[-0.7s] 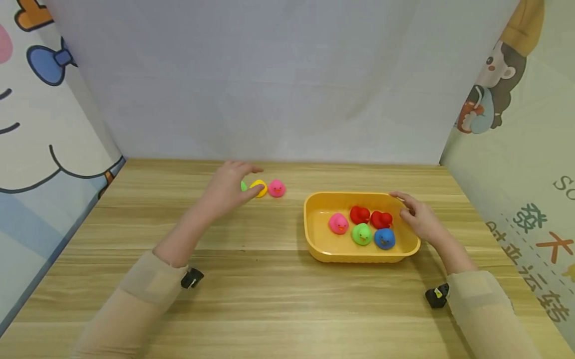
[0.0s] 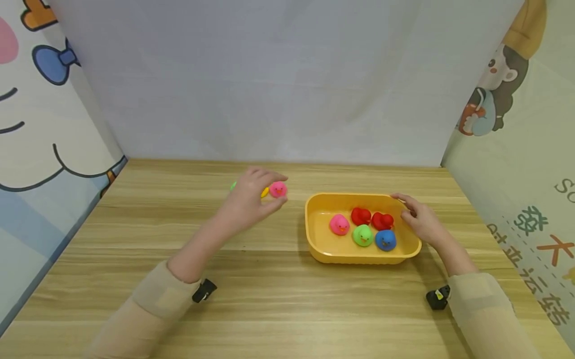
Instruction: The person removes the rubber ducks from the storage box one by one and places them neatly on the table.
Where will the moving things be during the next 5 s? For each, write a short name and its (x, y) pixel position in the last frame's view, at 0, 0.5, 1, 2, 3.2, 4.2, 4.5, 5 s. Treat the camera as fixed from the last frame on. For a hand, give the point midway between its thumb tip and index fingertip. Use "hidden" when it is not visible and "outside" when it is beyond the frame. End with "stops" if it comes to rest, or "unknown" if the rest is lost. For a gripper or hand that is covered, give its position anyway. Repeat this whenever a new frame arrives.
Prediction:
left hand: (284, 190) (303, 201) (319, 212) (333, 217) (337, 223) (335, 221) stops

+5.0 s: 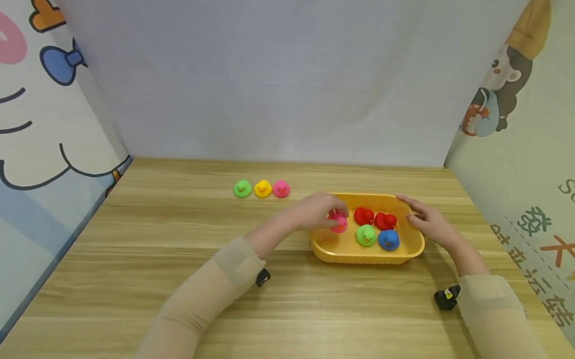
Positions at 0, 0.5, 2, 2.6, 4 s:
pink rubber duck: (338, 222) (332, 217) (292, 180) (264, 159) (220, 163)
left hand: (336, 219) (331, 215) (288, 180) (258, 161) (218, 164)

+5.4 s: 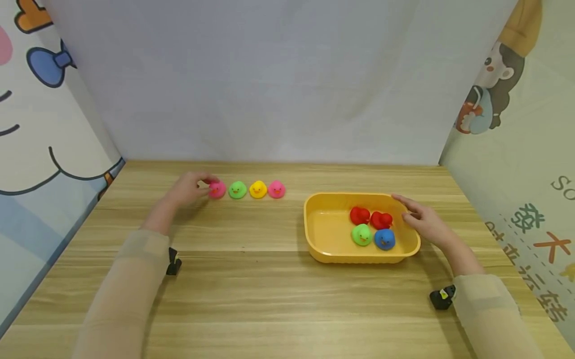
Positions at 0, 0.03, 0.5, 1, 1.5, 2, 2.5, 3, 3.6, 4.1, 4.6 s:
left hand: (218, 185) (217, 185) (216, 185) (215, 183) (212, 183) (220, 181) (230, 183) (250, 187) (284, 197) (310, 203) (327, 208)

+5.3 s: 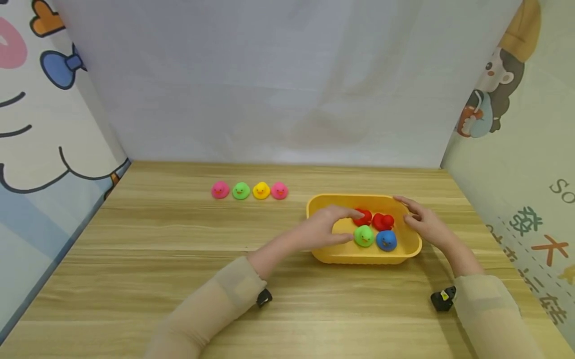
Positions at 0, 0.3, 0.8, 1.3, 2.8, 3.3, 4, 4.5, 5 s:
green rubber duck: (364, 236) (364, 236) (364, 236) (363, 237) (356, 226) (351, 222) (338, 212) (324, 206) (308, 202)
left hand: (350, 225) (354, 228) (358, 231) (360, 234) (353, 222) (350, 218) (335, 207) (320, 203) (302, 200)

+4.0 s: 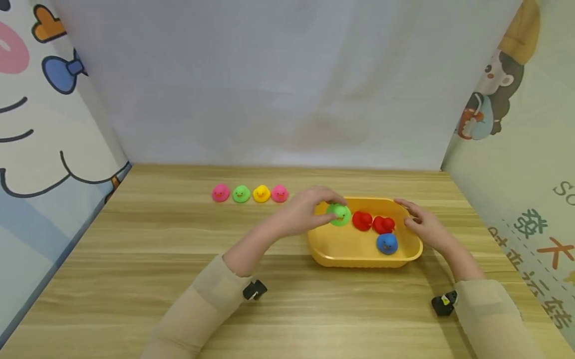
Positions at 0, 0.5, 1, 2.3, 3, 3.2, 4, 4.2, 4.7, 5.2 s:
green rubber duck: (339, 214) (325, 208) (309, 205) (280, 208) (280, 215) stops
left hand: (335, 209) (321, 205) (303, 202) (278, 204) (279, 210) (279, 210) (278, 205) (278, 204) (284, 199) (298, 200)

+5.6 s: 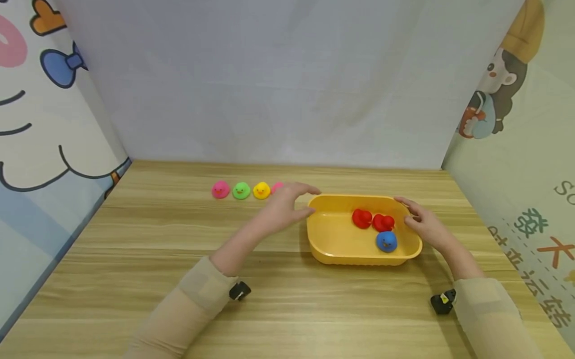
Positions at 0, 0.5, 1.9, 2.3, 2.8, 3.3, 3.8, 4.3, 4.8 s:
red rubber duck: (362, 218) (362, 218) (362, 218) (362, 218) (362, 218) (361, 219) (360, 227) (359, 227) (353, 227)
left hand: (313, 200) (332, 206) (355, 215) (355, 213) (358, 214) (359, 217) (357, 222) (357, 223) (352, 222)

